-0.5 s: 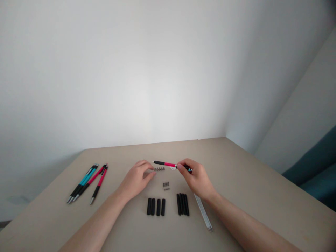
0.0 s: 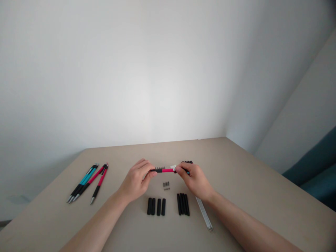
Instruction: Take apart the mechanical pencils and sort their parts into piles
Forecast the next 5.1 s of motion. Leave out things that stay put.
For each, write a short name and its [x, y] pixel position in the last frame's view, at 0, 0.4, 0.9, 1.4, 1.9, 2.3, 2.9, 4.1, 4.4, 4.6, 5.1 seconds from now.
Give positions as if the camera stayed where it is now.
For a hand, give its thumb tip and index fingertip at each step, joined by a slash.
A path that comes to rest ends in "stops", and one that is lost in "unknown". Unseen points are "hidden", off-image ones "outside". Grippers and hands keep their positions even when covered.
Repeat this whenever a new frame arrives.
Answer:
pink pen barrel with black end: [173, 171] [172, 172] [173, 170] [173, 170] [174, 168] [174, 167] [181, 163] stops
black rubber grip sleeve: [156, 171] [157, 174] [157, 171] [157, 173] [158, 171] [157, 171] [153, 171] [145, 204] [147, 205] stops
left hand: [155, 172]/[154, 175] [155, 173]/[148, 183] [155, 171]/[152, 179] [153, 170]/[149, 181] [155, 172]/[157, 173] [155, 171]/[156, 173] [151, 172]/[156, 174] [143, 218]/[151, 201] [145, 219]/[151, 202] [147, 220]/[153, 196] [148, 222]/[157, 197]
right hand: [176, 167]/[177, 177] [175, 170]/[172, 173] [178, 167]/[176, 175] [176, 168]/[175, 173] [178, 167]/[176, 170] [179, 166]/[177, 169] [185, 161]/[184, 165] [185, 161]/[185, 167] stops

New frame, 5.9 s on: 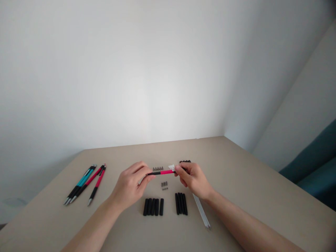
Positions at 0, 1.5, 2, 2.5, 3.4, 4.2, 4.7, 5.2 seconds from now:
pink pen barrel with black end: [171, 172] [168, 174] [169, 175] [168, 181] [169, 177] [168, 175] [172, 178] [170, 173]
black inner pen tube: [154, 173] [155, 174] [157, 174] [158, 175] [161, 177] [158, 175] [160, 181] [158, 176]
left hand: [151, 175]/[152, 178] [150, 172]/[150, 182] [155, 173]/[156, 179] [157, 178]/[155, 190] [157, 176]/[153, 186] [159, 176]/[159, 178] [163, 183]/[162, 183] [159, 177]/[164, 175]
right hand: [175, 166]/[176, 178] [171, 169]/[176, 183] [172, 172]/[175, 186] [171, 179]/[181, 190] [172, 177]/[170, 179] [172, 174]/[171, 182] [172, 180]/[166, 179] [175, 167]/[175, 174]

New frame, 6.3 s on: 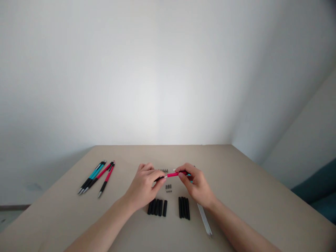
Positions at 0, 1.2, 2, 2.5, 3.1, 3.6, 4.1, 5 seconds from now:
pink pen barrel with black end: [176, 174] [181, 174] [192, 165] [194, 166] [206, 177] [202, 175] [203, 171] [201, 175]
black inner pen tube: [160, 178] [156, 175] [134, 165] stops
white pen refill: hidden [164, 171] [140, 161] [129, 155] [138, 162] stops
left hand: [164, 178]/[167, 179] [160, 174]/[162, 178] [138, 164]/[139, 169] [127, 158]/[128, 160] [134, 164]/[136, 169] stops
right hand: [180, 174]/[175, 173] [183, 169]/[183, 172] [194, 157]/[195, 165] [196, 157]/[197, 165] [206, 167]/[205, 168] [204, 171]/[201, 169] [204, 171]/[202, 167] [202, 167]/[201, 168]

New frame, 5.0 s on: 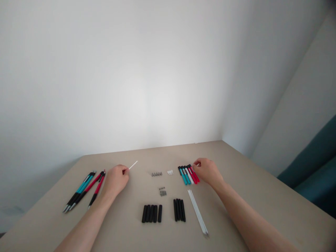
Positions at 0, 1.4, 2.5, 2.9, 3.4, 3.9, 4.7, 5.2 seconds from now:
black inner pen tube: [124, 172] [123, 177] [127, 173] [148, 180] [151, 192] [145, 186] stops
white pen refill: [131, 167] [131, 174] [135, 169] [157, 174] [159, 174] [150, 170] [152, 170] [154, 172]
left hand: [126, 169]/[128, 174] [125, 177]/[126, 180] [133, 171]/[132, 174] [157, 179]/[153, 183] [162, 181]/[157, 185] [154, 175]/[149, 180] [155, 176]/[149, 181] [156, 178]/[151, 182]
right hand: [195, 166]/[194, 167] [193, 166]/[191, 168] [187, 166]/[185, 170] [165, 186]/[163, 179] [161, 188]/[159, 182] [176, 172]/[175, 170] stops

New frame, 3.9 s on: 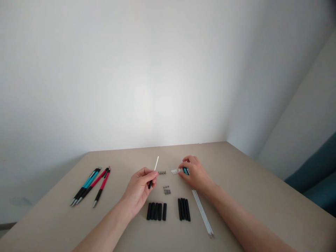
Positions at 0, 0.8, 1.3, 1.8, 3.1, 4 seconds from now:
white pen refill: [155, 167] [157, 168] [159, 169] [164, 177] [206, 198] [210, 210]
left hand: [159, 173]/[154, 177] [160, 173]/[154, 178] [161, 175]/[156, 180] [162, 180]/[161, 185] [160, 179]/[158, 185] [159, 179]/[158, 185]
right hand: [180, 171]/[179, 169] [182, 173]/[181, 173] [180, 172]/[179, 172] [173, 173]/[173, 175] [191, 175]/[199, 179] [213, 209]/[220, 203]

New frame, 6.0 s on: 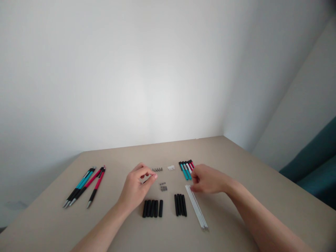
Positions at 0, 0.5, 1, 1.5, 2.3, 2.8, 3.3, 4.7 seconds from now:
black inner pen tube: [145, 176] [164, 177] [165, 178] [169, 171] [169, 171] [171, 173] [170, 179] [165, 174]
small metal spring: hidden hidden hidden [161, 177] [162, 184] [161, 183] [162, 184] [162, 186]
left hand: [155, 174]/[155, 179] [157, 174]/[158, 177] [162, 182]/[162, 182] [159, 180]/[161, 182] [160, 180]/[163, 186] [159, 180]/[163, 183] [159, 182]/[165, 184] [161, 178]/[163, 178]
right hand: [195, 190]/[203, 189] [168, 183]/[167, 180] [170, 177]/[168, 178] [174, 172]/[174, 174] [173, 170]/[174, 174] [174, 170]/[175, 175] [173, 176]/[173, 181] [169, 177]/[168, 177]

